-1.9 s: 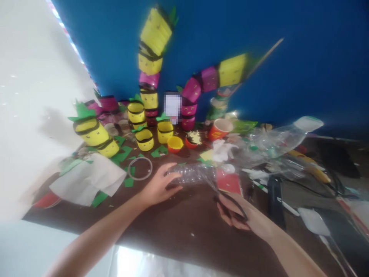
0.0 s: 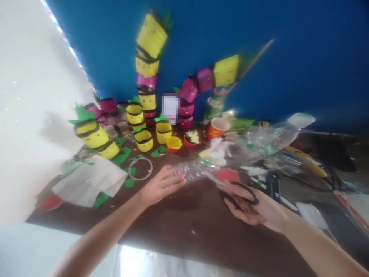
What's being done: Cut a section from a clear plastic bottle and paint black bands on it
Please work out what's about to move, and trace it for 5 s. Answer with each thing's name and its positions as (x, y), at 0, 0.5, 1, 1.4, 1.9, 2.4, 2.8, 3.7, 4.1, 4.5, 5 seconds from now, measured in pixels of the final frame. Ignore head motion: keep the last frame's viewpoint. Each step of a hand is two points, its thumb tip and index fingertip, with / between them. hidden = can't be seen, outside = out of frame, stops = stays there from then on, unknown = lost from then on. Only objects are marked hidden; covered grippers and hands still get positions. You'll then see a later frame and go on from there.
clear ribbed plastic bottle: (194, 171) (192, 166) (195, 171) (191, 170) (189, 167) (188, 164) (188, 165) (186, 162) (187, 164) stops
black-handled scissors: (227, 190) (221, 209) (224, 210) (221, 202) (216, 198) (219, 199) (219, 198) (208, 197) (210, 200) stops
black utility knife: (273, 187) (273, 187) (273, 187) (273, 187) (273, 187) (273, 187) (273, 187) (273, 187) (287, 196) (273, 211) (218, 195)
left hand: (173, 186)/(185, 181) (181, 182)/(177, 167) (180, 184)/(182, 165) (180, 185)/(181, 165) (181, 183)/(180, 164) (180, 179)/(177, 162) (179, 180)/(178, 162) (177, 178)/(174, 160) (178, 180)/(176, 162) (178, 181)/(172, 160) (179, 182)/(175, 163)
right hand: (220, 179)/(227, 197) (209, 199)/(222, 218) (214, 199)/(223, 221) (211, 194)/(222, 216) (207, 191)/(221, 214) (210, 197)/(227, 216) (212, 194)/(226, 216) (227, 200)/(222, 204) (279, 203)/(283, 210) (270, 219)/(262, 218) (222, 202)/(218, 196)

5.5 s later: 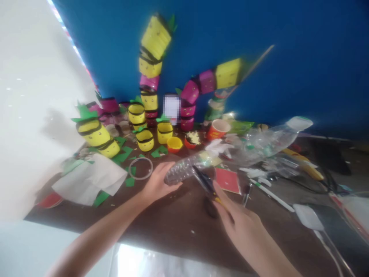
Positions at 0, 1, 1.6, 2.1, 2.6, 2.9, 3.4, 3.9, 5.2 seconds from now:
black-handled scissors: (208, 202) (208, 202) (208, 202) (211, 197) (220, 198) (218, 193) (222, 190) (207, 184) (204, 182)
black utility knife: (210, 188) (216, 178) (284, 203) (271, 203) stops
right hand: (218, 203)/(212, 184) (226, 178)/(213, 171) (286, 215)/(282, 207) (214, 204)/(217, 206) (217, 201)/(214, 207) (218, 191)/(215, 207) (214, 186)/(222, 209) (203, 179)/(206, 200) (202, 183)/(206, 202)

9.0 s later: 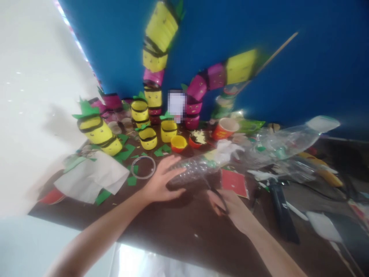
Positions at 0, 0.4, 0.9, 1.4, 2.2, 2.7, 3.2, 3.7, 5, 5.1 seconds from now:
right hand: (205, 191)/(215, 208) (207, 189)/(212, 207) (205, 190)/(215, 208) (205, 191)/(217, 208) (208, 189)/(215, 206) (205, 188)/(215, 206) (213, 194)/(212, 207) (207, 195)/(215, 208) (210, 192)/(218, 208) (212, 192)/(218, 209)

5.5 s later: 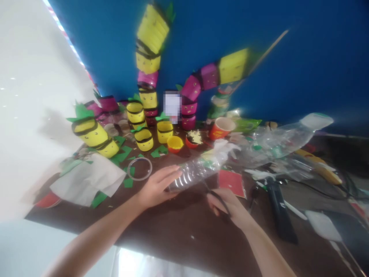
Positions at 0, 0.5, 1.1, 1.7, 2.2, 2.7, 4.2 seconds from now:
left hand: (178, 190)/(182, 172) (177, 189)/(181, 171) (177, 185)/(173, 158) (179, 190)/(179, 166) (178, 189)/(178, 165) (176, 188)/(175, 164) (174, 189)/(178, 168)

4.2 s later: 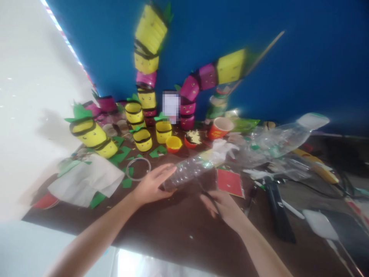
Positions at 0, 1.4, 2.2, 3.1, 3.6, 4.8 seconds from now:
left hand: (173, 190)/(176, 168) (173, 191)/(184, 179) (176, 192)/(176, 166) (177, 190)/(175, 165) (174, 190)/(174, 165) (175, 195)/(179, 170)

